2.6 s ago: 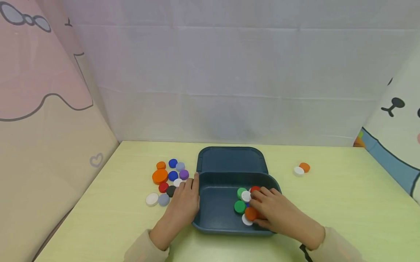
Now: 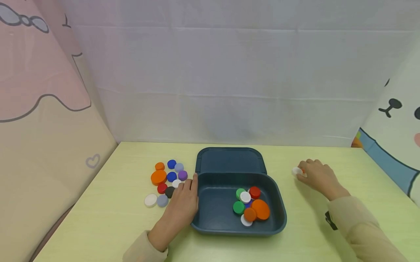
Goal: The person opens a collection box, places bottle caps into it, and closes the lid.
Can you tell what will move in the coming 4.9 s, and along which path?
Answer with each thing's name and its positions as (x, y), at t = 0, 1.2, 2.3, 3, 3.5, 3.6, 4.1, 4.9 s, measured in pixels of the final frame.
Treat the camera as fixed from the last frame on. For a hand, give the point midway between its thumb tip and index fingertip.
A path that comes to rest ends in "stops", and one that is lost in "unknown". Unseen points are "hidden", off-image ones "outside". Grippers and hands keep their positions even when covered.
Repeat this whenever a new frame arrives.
small white bottle cap: (297, 171) (295, 172) (287, 173) (261, 190) (255, 196) stops
right hand: (299, 173) (296, 176) (289, 176) (262, 191) (255, 197) (256, 197) (257, 193) (284, 172)

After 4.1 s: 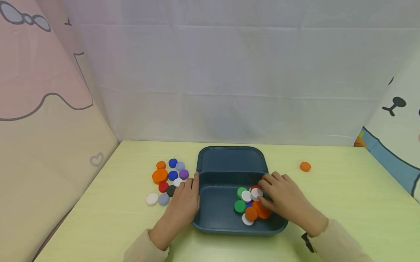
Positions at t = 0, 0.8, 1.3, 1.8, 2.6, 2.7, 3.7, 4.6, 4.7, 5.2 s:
small orange bottle cap: (305, 167) (305, 167) (305, 167) (305, 167) (304, 167) (304, 167) (284, 165) (240, 188) (238, 190) (235, 195)
right hand: (259, 192) (285, 171) (304, 168) (308, 169) (306, 171) (306, 171) (286, 169) (241, 190) (239, 192) (236, 196)

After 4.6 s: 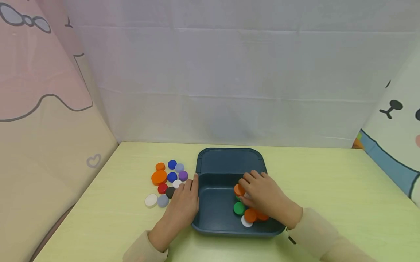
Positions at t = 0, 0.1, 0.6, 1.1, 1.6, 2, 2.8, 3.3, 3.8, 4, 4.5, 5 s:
small orange bottle cap: (239, 190) (237, 191) (234, 197) (209, 196) stops
left hand: (198, 186) (198, 186) (198, 186) (198, 186) (197, 186) (196, 185) (178, 173) (166, 187) (160, 196) (161, 198) (161, 201) (160, 196)
right hand: (240, 192) (238, 194) (235, 198) (239, 195) (257, 184) (270, 183) (274, 187) stops

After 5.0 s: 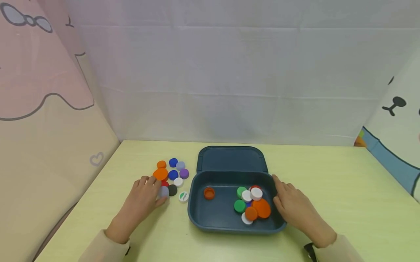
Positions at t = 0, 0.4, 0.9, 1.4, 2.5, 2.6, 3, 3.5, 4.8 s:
lavender bottle cap: (164, 192) (169, 181) (197, 179) (215, 195) (216, 201) stops
left hand: (161, 193) (166, 184) (194, 180) (213, 196) (213, 196) (211, 194) (192, 183) (158, 185) (151, 200)

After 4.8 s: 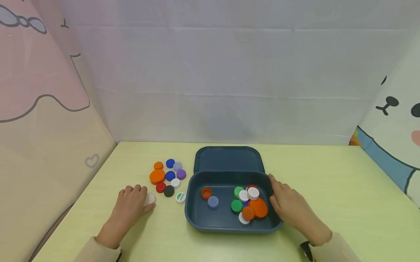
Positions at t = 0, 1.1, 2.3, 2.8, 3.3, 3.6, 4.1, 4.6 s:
wide white bottle cap: (150, 199) (197, 182) (219, 209) stops
left hand: (148, 201) (194, 183) (219, 209) (218, 206) (207, 192) (193, 183) (174, 187) (178, 197)

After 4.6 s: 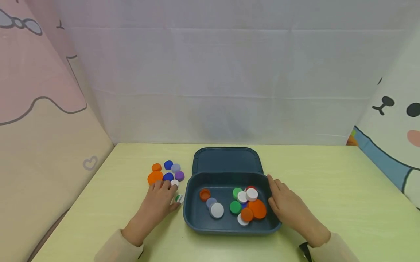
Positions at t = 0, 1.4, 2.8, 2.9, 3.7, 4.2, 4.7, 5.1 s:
white bottle cap with green logo: (179, 199) (177, 187) (220, 192) (222, 193) (221, 198) stops
left hand: (176, 199) (175, 188) (218, 192) (219, 192) (219, 197) (213, 190) (194, 181) (174, 182)

